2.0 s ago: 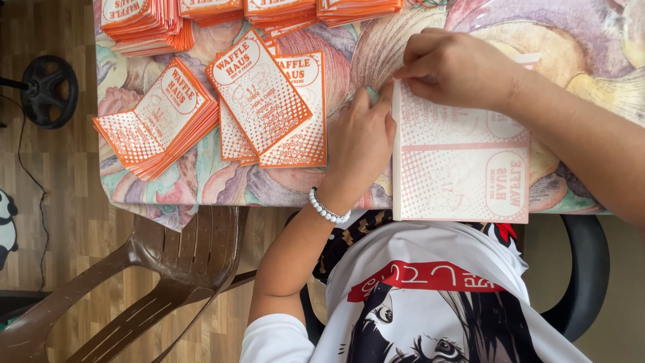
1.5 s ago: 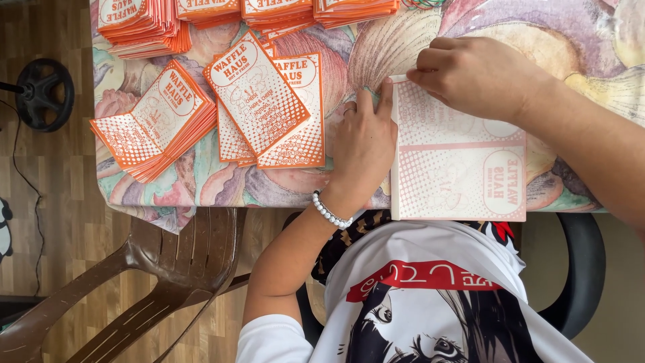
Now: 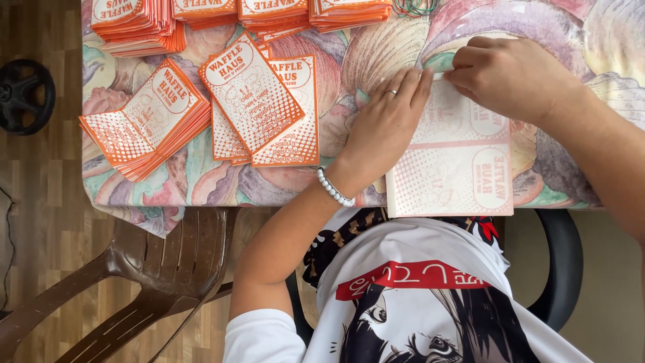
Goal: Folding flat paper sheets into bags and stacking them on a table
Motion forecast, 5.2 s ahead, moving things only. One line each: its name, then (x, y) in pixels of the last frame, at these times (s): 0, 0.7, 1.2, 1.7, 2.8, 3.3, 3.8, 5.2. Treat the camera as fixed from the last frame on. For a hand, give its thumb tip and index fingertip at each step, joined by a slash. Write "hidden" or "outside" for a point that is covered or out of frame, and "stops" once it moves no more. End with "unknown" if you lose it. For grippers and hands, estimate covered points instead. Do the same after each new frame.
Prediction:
orange-printed Waffle Haus paper bag sheet: (447, 143) (447, 144) (448, 146) (449, 144) (449, 144) (448, 143) (449, 143) (482, 25)
left hand: (406, 103)/(425, 71) (401, 103)/(421, 75) (421, 104)/(435, 74) (423, 107)/(438, 73) (426, 107)/(449, 74) (428, 109)/(447, 72) (435, 94)/(446, 81) (404, 41)/(415, 36)
right hand: (455, 76)/(469, 84) (448, 80)/(453, 80) (472, 77)/(493, 90) (486, 77)/(500, 89) (503, 82)/(496, 89) (477, 80)/(491, 88) (533, 73)/(511, 72) (510, 20)/outside

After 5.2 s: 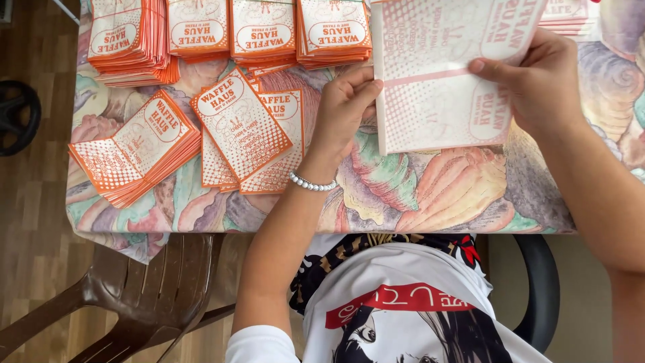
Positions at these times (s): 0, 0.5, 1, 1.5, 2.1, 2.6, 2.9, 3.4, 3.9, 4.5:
orange-printed Waffle Haus paper bag sheet: (448, 73) (449, 110) (451, 107) (446, 116) stops
left hand: (381, 83)/(390, 79) (378, 95)/(390, 90) (403, 161)/(397, 140) (391, 156)/(397, 153) (388, 155)/(384, 167) (390, 151)/(396, 149) (393, 156)/(401, 135) (393, 155)/(394, 142) (375, 103)/(377, 96) (375, 100)/(385, 105)
right hand: (471, 69)/(482, 43) (493, 75)/(488, 72) (495, 75)/(478, 72) unknown

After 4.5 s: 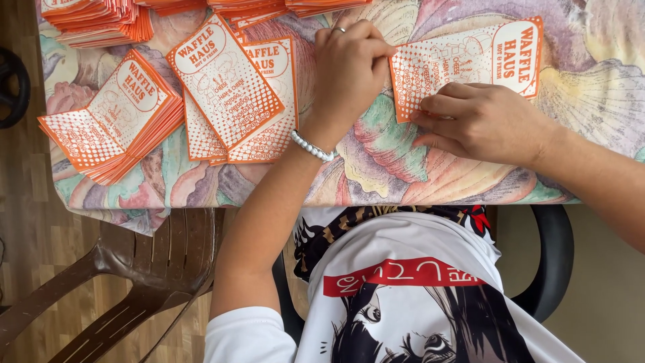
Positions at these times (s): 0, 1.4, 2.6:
left hand: (383, 51)/(395, 57) (406, 109)/(418, 63) (417, 118)/(419, 64)
right hand: (419, 144)/(413, 116) (493, 107)/(469, 109) (466, 68)/(465, 33)

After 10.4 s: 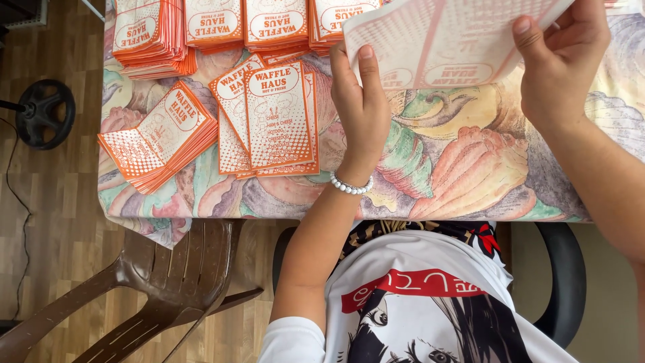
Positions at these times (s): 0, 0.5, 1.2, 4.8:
white Waffle Haus paper sheet: (443, 35) (435, 59) (443, 57) (438, 112)
left hand: (363, 52)/(365, 41) (356, 56)/(361, 48) (353, 69)/(360, 65) (374, 114)/(374, 135)
right hand: (517, 15)/outside (493, 36)/outside (489, 39)/(533, 28) (490, 31)/(475, 40)

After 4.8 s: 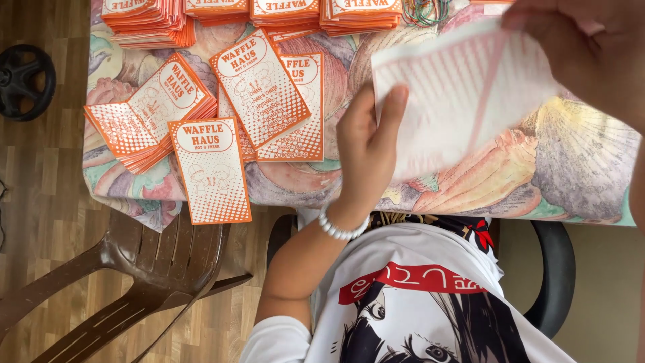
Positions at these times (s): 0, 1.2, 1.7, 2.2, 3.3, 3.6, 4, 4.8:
white Waffle Haus paper sheet: (464, 96) (459, 145) stops
left hand: (399, 93)/(395, 116) (376, 102)/(402, 97) (382, 110)/(379, 125) (386, 110)/(386, 122) (388, 112)/(390, 110) (360, 118)/(371, 108) (392, 110)/(401, 104) (384, 115)/(374, 135)
right hand: (527, 10)/(507, 20) (454, 92)/(452, 88) (457, 102)/(435, 97) (466, 97)/(423, 98) (464, 100)/(418, 100) (463, 104)/(417, 101) (463, 101)/(424, 100) (458, 104)/(428, 102)

